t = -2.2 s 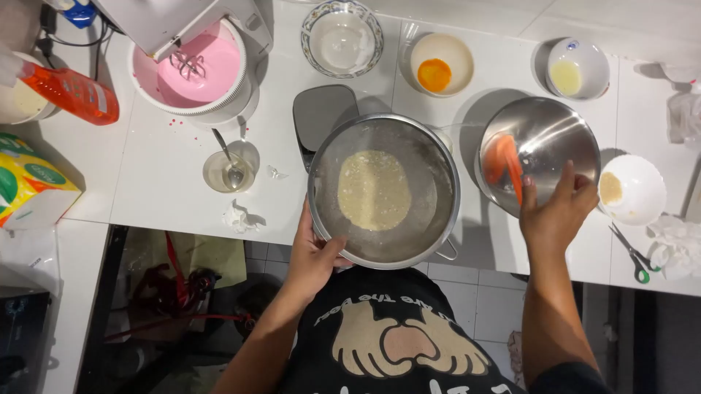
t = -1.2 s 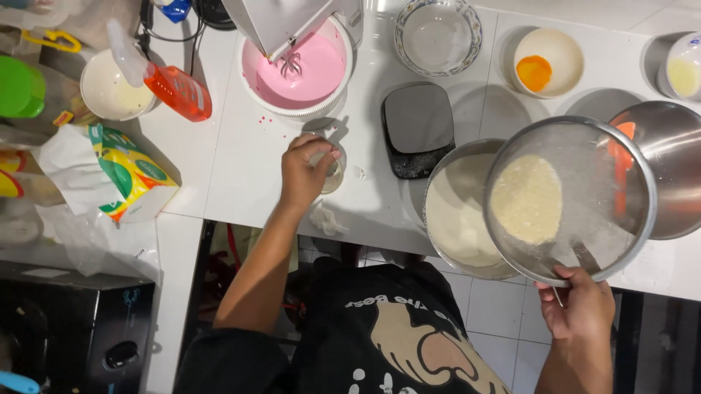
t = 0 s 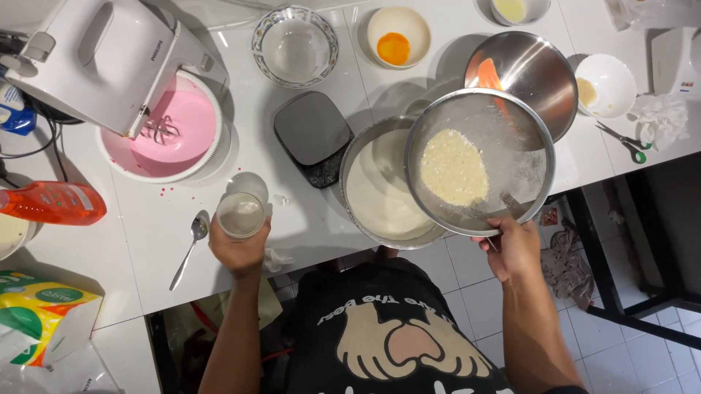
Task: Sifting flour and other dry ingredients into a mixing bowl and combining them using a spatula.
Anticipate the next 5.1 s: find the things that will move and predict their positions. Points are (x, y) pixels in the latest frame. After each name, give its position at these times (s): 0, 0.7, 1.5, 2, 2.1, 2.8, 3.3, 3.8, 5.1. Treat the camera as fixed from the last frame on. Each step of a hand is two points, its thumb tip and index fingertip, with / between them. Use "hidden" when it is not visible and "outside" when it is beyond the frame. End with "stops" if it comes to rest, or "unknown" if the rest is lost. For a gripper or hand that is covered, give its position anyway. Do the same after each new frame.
metal mesh sieve: (480, 162) (608, 73) (615, 16) (555, 63) (555, 58) (555, 55) (560, 43) (580, 43) (652, 86)
orange spatula: (495, 90) (495, 90) (495, 90) (495, 90) (495, 90) (495, 90) (495, 90) (495, 90) (476, 97)
clear grinder jar: (241, 216) (475, 105) (520, 77) (478, 81) (481, 80) (489, 84) (492, 76) (490, 81) (468, 141)
left hand: (271, 212)/(226, 203) (475, 133)/(465, 89) (529, 91)/(516, 60) (489, 100)/(469, 69) (492, 101)/(472, 68) (495, 107)/(483, 69) (497, 94)/(491, 53) (507, 96)/(490, 55) (501, 152)/(459, 120)
right hand: (489, 221)/(495, 219) (617, 148)/(623, 140) (660, 71)/(677, 34) (608, 95)/(627, 55) (604, 96)/(621, 58) (611, 92)/(621, 60) (618, 72)/(624, 42) (605, 94)/(610, 83) (495, 133)/(498, 136)

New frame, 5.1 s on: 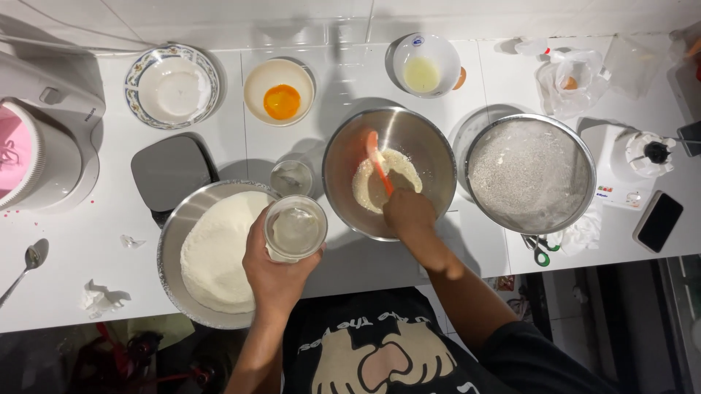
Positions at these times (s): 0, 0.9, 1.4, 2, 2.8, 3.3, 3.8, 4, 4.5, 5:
steel mixing bowl: (390, 173) (390, 173) (445, 146) (499, 107) (689, 125) (700, 134) (697, 130) (694, 129) (676, 126) outside
orange spatula: (379, 164) (566, 217) stops
clear grinder jar: (295, 228) (316, 218) (318, 219) (401, 186) (517, 165) (543, 166) stops
left hand: (323, 247)/(275, 206) (338, 239)/(301, 198) (332, 239)/(296, 200) (401, 212)/(381, 165) (518, 192)/(509, 145) (530, 191)/(529, 154) (533, 189)/(530, 147) (533, 189)/(529, 150) (533, 190)/(527, 151) (533, 191)/(537, 148)
right hand: (395, 205)/(402, 207) (453, 226)/(485, 214) (490, 193)/(498, 178) (566, 179)/(569, 155) outside outside outside outside (685, 216)/outside outside

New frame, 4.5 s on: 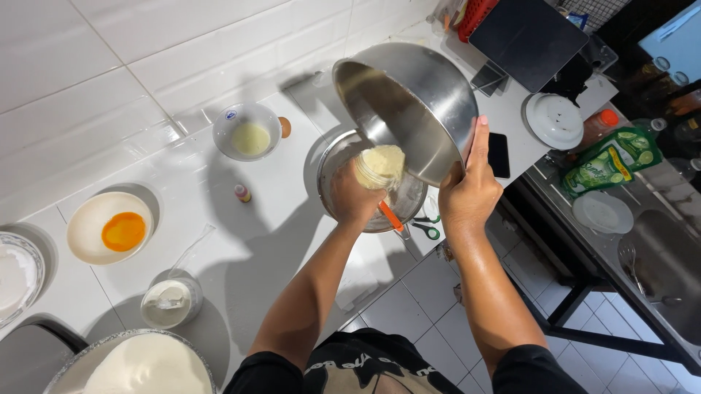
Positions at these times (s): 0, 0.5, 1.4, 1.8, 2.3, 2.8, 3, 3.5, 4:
metal mesh sieve: (372, 183) (372, 183) (372, 183) (372, 183) (367, 188) (375, 164) (339, 186) (187, 332) (178, 315)
steel mixing bowl: (407, 113) (422, 105) (398, 253) (273, 270) stops
clear grinder jar: (378, 167) (375, 169) (290, 106) (217, 189) (173, 248) (123, 275) (100, 292) (88, 329) (91, 323)
left hand: (380, 190)/(359, 161) (379, 192)/(361, 157) (310, 142)/(289, 106) (254, 217)/(215, 179) (219, 269)/(176, 234) (178, 294)/(121, 255) (159, 314)/(102, 269) (144, 358)/(88, 320) (138, 354)/(92, 313)
right hand: (465, 166)/(485, 115) (478, 165)/(508, 121) (451, 290)/(451, 273) (323, 285)/(324, 273) (419, 189)/(441, 185) (437, 169)/(436, 164) (425, 178)/(417, 161) (307, 272)/(277, 254) (299, 280)/(272, 262)

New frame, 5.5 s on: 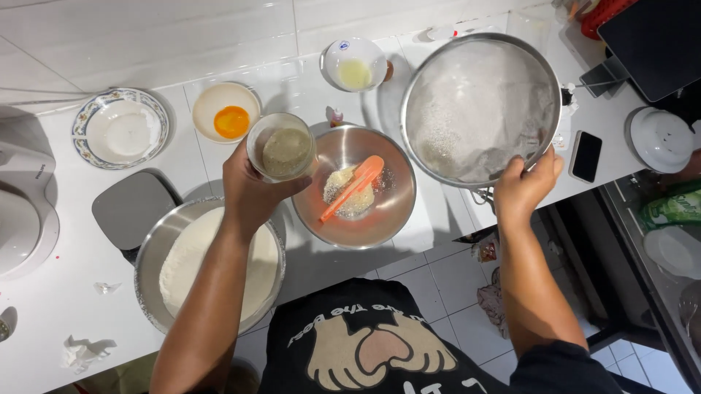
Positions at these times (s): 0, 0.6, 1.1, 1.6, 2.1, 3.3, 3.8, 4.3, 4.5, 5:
metal mesh sieve: (481, 111) (463, 135) stops
steel mixing bowl: (354, 186) (354, 186) (354, 186) (354, 186) (356, 187) (622, 58) (635, 16) (624, 5) (627, 2) (620, 2)
orange spatula: (354, 187) (354, 187) (355, 182) (458, 133) (474, 171) stops
clear grinder jar: (282, 147) (273, 164) (268, 178) (296, 167) (301, 178) (462, 132) (499, 108) (507, 102) stops
left hand: (312, 182)/(282, 135) (308, 192)/(277, 158) (300, 207)/(269, 168) (321, 198)/(291, 149) (326, 202)/(288, 156) (470, 158)/(452, 117) (501, 131)/(489, 94) (509, 125)/(494, 93) (510, 124)/(494, 91) (516, 124)/(495, 90)
right hand: (520, 162)/(543, 136) (395, 208)/(396, 218) (342, 194)/(359, 199) (462, 158)/(466, 163) (379, 216)/(403, 211) (691, 127)/outside outside (686, 75)/outside (680, 78)/outside (670, 69)/outside

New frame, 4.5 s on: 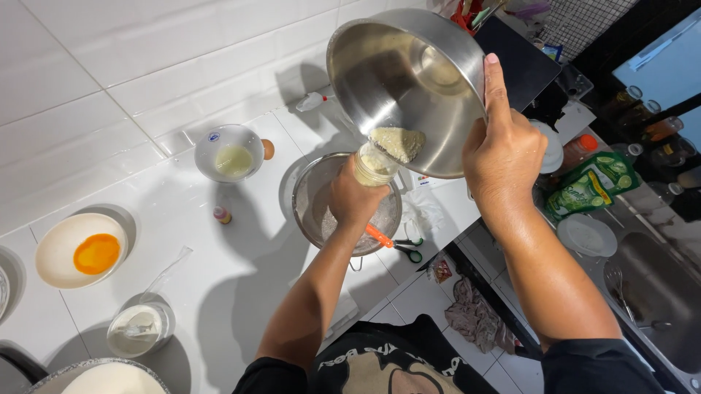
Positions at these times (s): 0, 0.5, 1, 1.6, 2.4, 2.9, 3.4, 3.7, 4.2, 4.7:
steel mixing bowl: (407, 93) (397, 98) (470, 90) (336, 319) (217, 365) stops
clear grinder jar: (376, 165) (377, 164) (352, 171) (235, 191) outside outside outside outside (234, 360) (287, 340)
white grinder blade lid: (139, 329) (139, 329) (139, 329) (139, 329) (139, 329) (139, 329) (106, 322) (176, 277) outside outside
left hand: (384, 188)/(361, 158) (389, 186)/(362, 156) (363, 193)/(332, 159) (273, 220)/(223, 173) outside outside outside outside (273, 381)/(207, 350) (328, 360)/(281, 307)
right hand: (496, 132)/(495, 62) (484, 127)/(479, 70) (541, 126)/(570, 65) (395, 303)/(393, 286) (370, 393)/(360, 365) (180, 326)/(142, 295) (137, 336)/(73, 301) (188, 285)/(182, 239) outside/(192, 364) outside/(240, 373)

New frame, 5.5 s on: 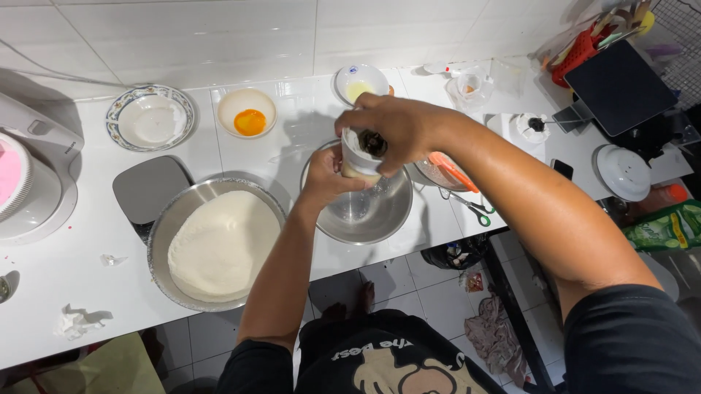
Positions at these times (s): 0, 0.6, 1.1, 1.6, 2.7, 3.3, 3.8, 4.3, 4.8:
clear grinder jar: (357, 169) (351, 175) (362, 181) (360, 175) (369, 175) (377, 162) (379, 193) (381, 159) (378, 163)
white grinder blade lid: (366, 148) (355, 149) (363, 150) (367, 146) (376, 149) (395, 140) (392, 162) (397, 135) (397, 134)
left hand: (370, 187)/(361, 156) (369, 191)/(358, 159) (365, 195)/(365, 159) (364, 193)/(364, 158) (382, 194)/(374, 169) (397, 177)/(376, 141) (377, 202)/(381, 165) (402, 170)/(375, 138) (396, 175)/(378, 145)
right hand: (388, 173)/(343, 131) (370, 177)/(336, 127) (387, 178)/(341, 135) (395, 177)/(341, 130) (384, 175)/(355, 132) (351, 123)/(418, 125) (425, 177)/(358, 150) (361, 111)/(434, 119) (381, 147)/(373, 100)

